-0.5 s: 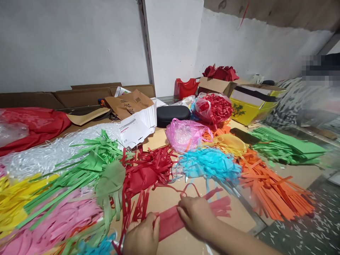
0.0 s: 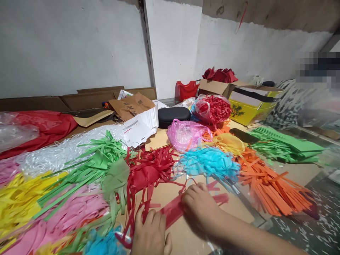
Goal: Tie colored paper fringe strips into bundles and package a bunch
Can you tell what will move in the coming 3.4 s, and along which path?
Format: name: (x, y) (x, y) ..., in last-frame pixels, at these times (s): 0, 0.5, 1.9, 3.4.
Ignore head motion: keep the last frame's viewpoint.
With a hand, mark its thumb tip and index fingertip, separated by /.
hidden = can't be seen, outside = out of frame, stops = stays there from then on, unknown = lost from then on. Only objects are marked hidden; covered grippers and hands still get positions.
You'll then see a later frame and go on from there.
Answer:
left hand: (166, 229)/(165, 219) (157, 217)/(158, 220) (155, 207)/(155, 212) (153, 219)/(153, 224)
right hand: (181, 215)/(182, 211) (182, 198)/(183, 202) (180, 197)/(182, 199) (185, 204)/(186, 206)

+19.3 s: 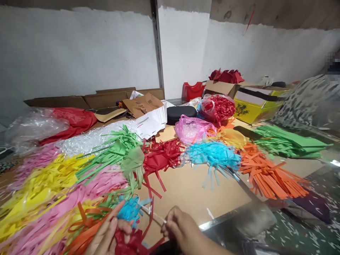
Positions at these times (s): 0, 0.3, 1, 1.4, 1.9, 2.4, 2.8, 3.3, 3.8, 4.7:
red paper fringe piece: hidden (166, 231) (173, 219) (176, 226) (177, 220) (179, 222) (177, 225) (174, 225) (172, 225) (171, 230)
white tying ribbon: (153, 213) (147, 209) (176, 193) (179, 201) (178, 204) (177, 206) (177, 207) (178, 210) (178, 198) (168, 211)
right hand: (163, 223)/(166, 227) (186, 197)/(188, 201) (193, 189)/(189, 197) (177, 202)/(176, 209) (180, 207)/(175, 208) (183, 210)/(176, 211) (182, 213)/(176, 213) (181, 212)/(176, 216) (182, 199)/(180, 211) (172, 207)/(172, 215)

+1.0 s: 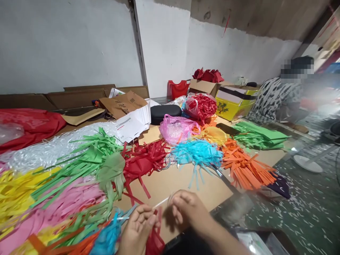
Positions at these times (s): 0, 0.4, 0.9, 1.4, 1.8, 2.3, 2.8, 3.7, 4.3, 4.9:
red paper fringe piece: (154, 239) (157, 247) (158, 241) (160, 243) (158, 248) (156, 245) (153, 247) (152, 253) outside outside
white tying ribbon: (160, 203) (164, 211) (163, 215) (162, 217) (162, 219) (163, 221) (163, 208) (152, 224) hidden hidden
pale green paper fringe piece: (112, 171) (112, 171) (112, 171) (112, 171) (112, 171) (112, 171) (112, 171) (112, 171) (112, 171) (142, 120)
left hand: (152, 216)/(151, 217) (157, 216)/(158, 222) (158, 224)/(162, 222) (156, 231)/(162, 227) (155, 232)/(161, 230) (161, 230)/(161, 232) (153, 221)/(155, 222) (160, 227)/(155, 230) (147, 227)/(150, 217) (155, 230)/(156, 225)
right hand: (178, 198)/(174, 206) (160, 215)/(161, 222) (165, 219)/(159, 222) (167, 223)/(160, 226) (167, 226)/(160, 228) (166, 225)/(160, 229) (166, 210)/(165, 222) (155, 222)/(156, 229) (137, 167)/(142, 171) (143, 136)/(142, 138)

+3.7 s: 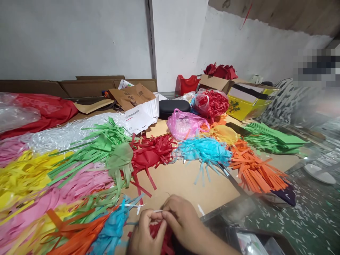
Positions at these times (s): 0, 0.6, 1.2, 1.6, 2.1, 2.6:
red paper fringe piece: (161, 237) (98, 243) (98, 243) (98, 243) (98, 243) outside
white tying ribbon: (158, 211) hidden hidden (141, 207) hidden hidden
pale green paper fringe piece: (120, 161) (120, 161) (153, 110) (144, 131) (152, 141) (152, 141)
multicolored bunch of tied fringe bundles: (89, 227) (89, 227) (89, 227) (89, 227) (88, 230) (42, 242)
left hand: (166, 215)/(160, 217) (154, 213)/(157, 205) (161, 217)/(162, 212) (69, 203)/(70, 195) (106, 241)/(115, 221) outside/(83, 219)
right hand: (162, 209)/(163, 216) (146, 157)/(151, 161) (154, 127)/(153, 128) (144, 131)/(143, 129) (76, 197)/(80, 194) (65, 185)/(68, 186)

